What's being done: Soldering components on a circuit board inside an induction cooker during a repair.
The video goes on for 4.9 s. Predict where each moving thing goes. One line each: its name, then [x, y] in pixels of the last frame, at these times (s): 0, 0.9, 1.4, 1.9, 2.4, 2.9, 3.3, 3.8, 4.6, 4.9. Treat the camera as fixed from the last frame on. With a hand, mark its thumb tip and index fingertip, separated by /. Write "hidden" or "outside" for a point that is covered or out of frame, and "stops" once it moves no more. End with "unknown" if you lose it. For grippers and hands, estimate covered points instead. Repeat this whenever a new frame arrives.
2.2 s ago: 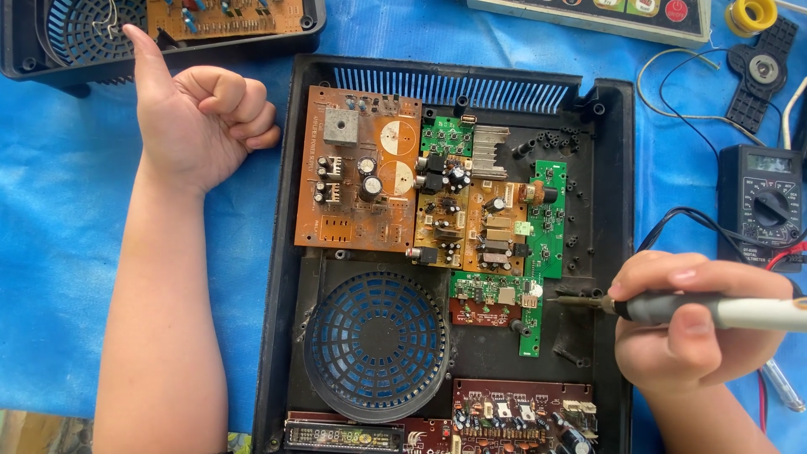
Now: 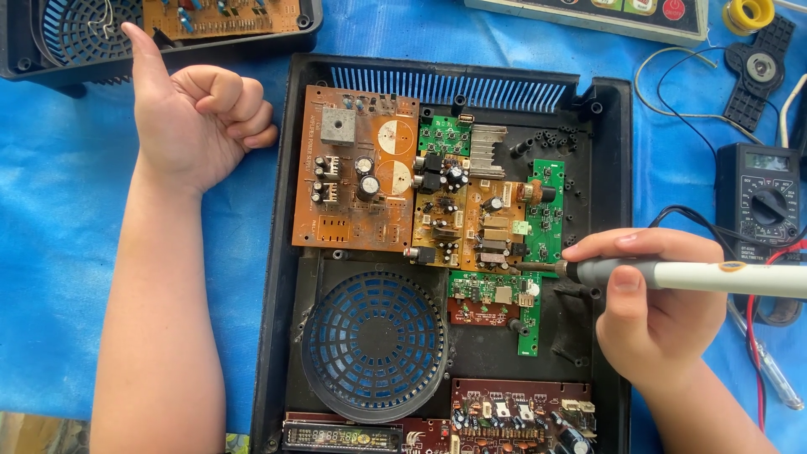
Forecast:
white and grey soldering iron: [658, 274] [647, 288] [655, 300] [634, 315] [612, 332] [614, 332] [684, 322] [656, 264] [646, 280] [621, 316]
right hand: [626, 265]/[634, 245] [613, 282]/[619, 255] [614, 293]/[626, 262] [592, 310]/[602, 278] [569, 325]/[583, 292] [571, 326]/[583, 294] [639, 317]/[678, 277] [620, 270]/[635, 222] [609, 284]/[621, 233] [580, 317]/[587, 273]

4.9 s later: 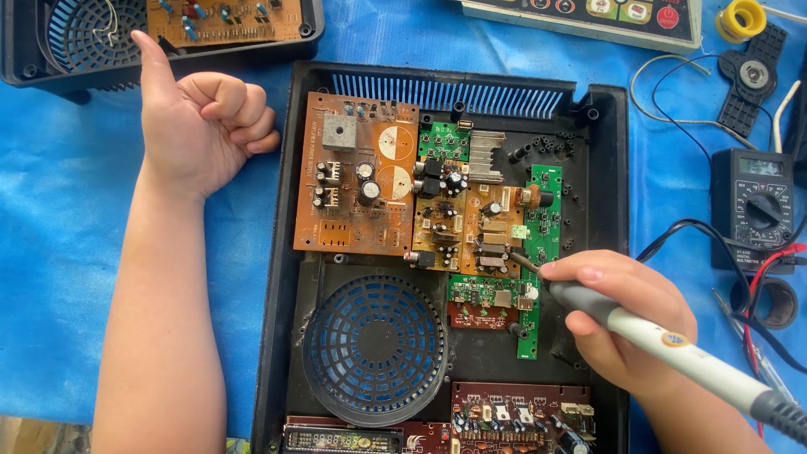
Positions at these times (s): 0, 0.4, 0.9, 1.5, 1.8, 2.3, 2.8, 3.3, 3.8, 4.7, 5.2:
white and grey soldering iron: [618, 319] [620, 313] [630, 297] [635, 287] [632, 287] [659, 290] [660, 255] [658, 247] [639, 280] [699, 285] [639, 313]
right hand: [577, 320]/[584, 277] [579, 315]/[584, 274] [590, 301]/[597, 256] [595, 293]/[604, 250] [596, 292]/[602, 249] [619, 292]/[636, 248] [628, 257]/[637, 215] [629, 252]/[635, 211] [601, 281]/[613, 239] [662, 283]/[679, 242] [599, 311]/[608, 270]

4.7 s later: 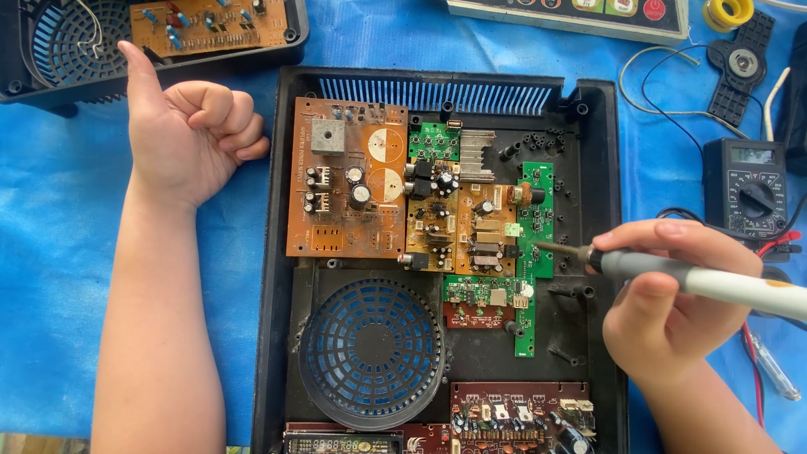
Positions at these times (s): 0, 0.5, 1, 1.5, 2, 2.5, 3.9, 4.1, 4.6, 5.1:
white and grey soldering iron: [691, 279] [633, 308] [627, 310] [677, 313] [662, 257] [659, 265] [626, 321] [627, 329] [650, 340] [610, 344]
left hand: [130, 47]/[186, 132] [129, 49]/[188, 132] [130, 48]/[187, 131] [129, 48]/[187, 131] [130, 48]/[187, 131] [132, 47]/[188, 130] [250, 91]/[228, 151] stops
right hand: [654, 278]/[670, 236] [593, 307]/[601, 266] [587, 304]/[592, 271] [637, 301]/[663, 266] [634, 251]/[645, 220] [630, 258]/[642, 229] [581, 316]/[587, 284] [583, 321]/[587, 290] [604, 339]/[609, 293] [570, 340]/[575, 300]

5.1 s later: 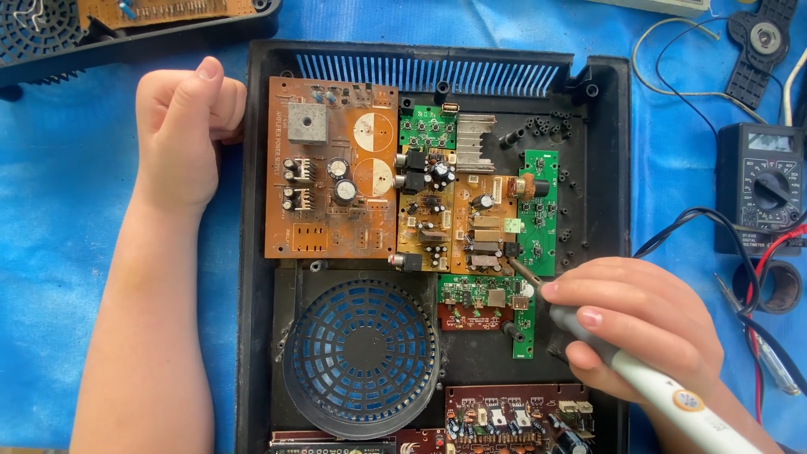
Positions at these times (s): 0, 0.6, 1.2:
white and grey soldering iron: [622, 361] [636, 351] [650, 321]
right hand: [577, 354]/[584, 311] [591, 342]/[593, 304] [605, 321]/[605, 280]

